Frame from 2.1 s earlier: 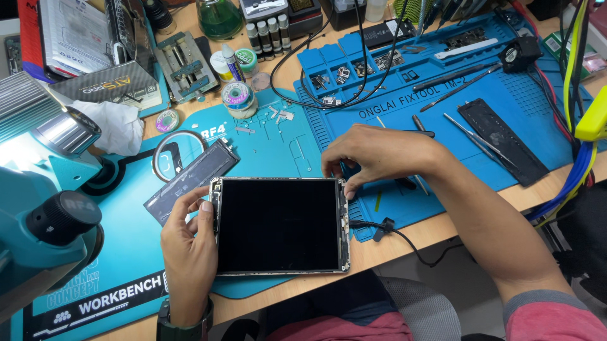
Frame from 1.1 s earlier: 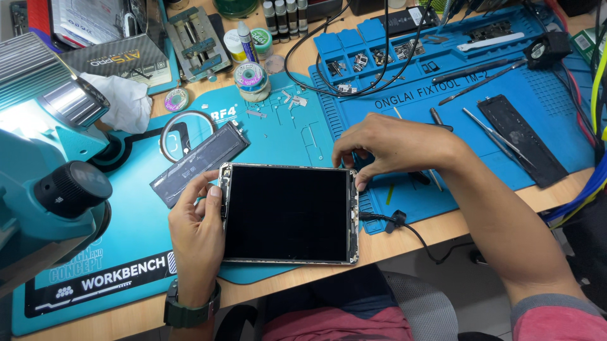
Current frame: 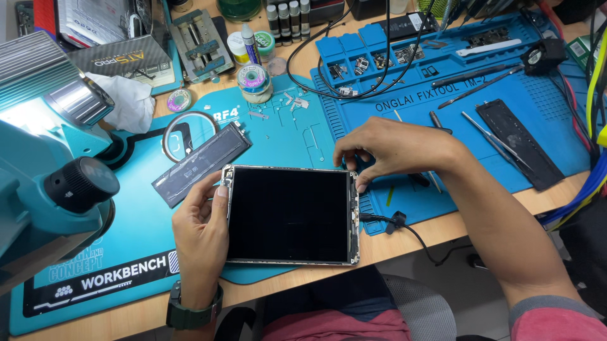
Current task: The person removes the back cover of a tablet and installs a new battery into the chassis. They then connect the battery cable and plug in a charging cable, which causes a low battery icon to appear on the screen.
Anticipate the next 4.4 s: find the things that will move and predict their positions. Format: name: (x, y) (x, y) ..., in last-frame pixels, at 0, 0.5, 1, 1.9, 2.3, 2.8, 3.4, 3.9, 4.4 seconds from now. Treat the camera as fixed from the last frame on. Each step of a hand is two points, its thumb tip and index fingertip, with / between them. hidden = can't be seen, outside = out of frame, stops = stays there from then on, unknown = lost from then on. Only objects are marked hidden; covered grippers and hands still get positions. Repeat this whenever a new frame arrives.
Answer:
black charging cable with strap: (385, 219) (385, 219) (382, 219) (385, 238) (383, 237) (384, 239) (384, 232) (389, 237) (389, 236)
left hand: (224, 194)/(226, 176) (221, 195)/(223, 179) (227, 194)/(222, 181) (237, 196)/(229, 181) (238, 196)/(231, 179) (234, 197)/(229, 180) (234, 214)/(219, 184) (248, 249)/(216, 204) (210, 256)/(194, 248)
right hand: (360, 195)/(341, 176) (373, 208)/(372, 190) (361, 224)/(359, 219) (374, 240)/(369, 237) (368, 242)/(367, 239) (369, 242)/(367, 238) (370, 241)/(370, 235) (374, 248)/(378, 235) (458, 173)/(465, 160)

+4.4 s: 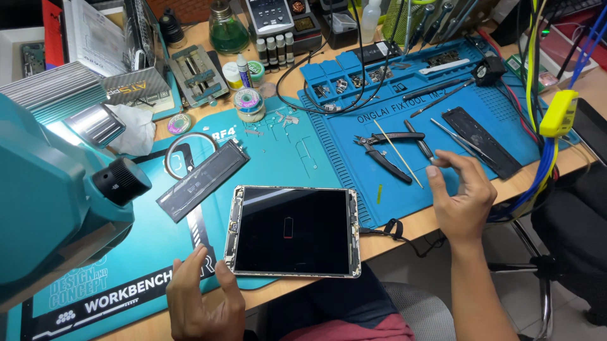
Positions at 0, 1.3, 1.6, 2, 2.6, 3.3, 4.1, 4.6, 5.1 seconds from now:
left hand: (220, 266)/(206, 258) (224, 263)/(214, 259) (224, 262)/(216, 259) stops
right hand: (435, 170)/(440, 159) (424, 172)/(427, 166) stops

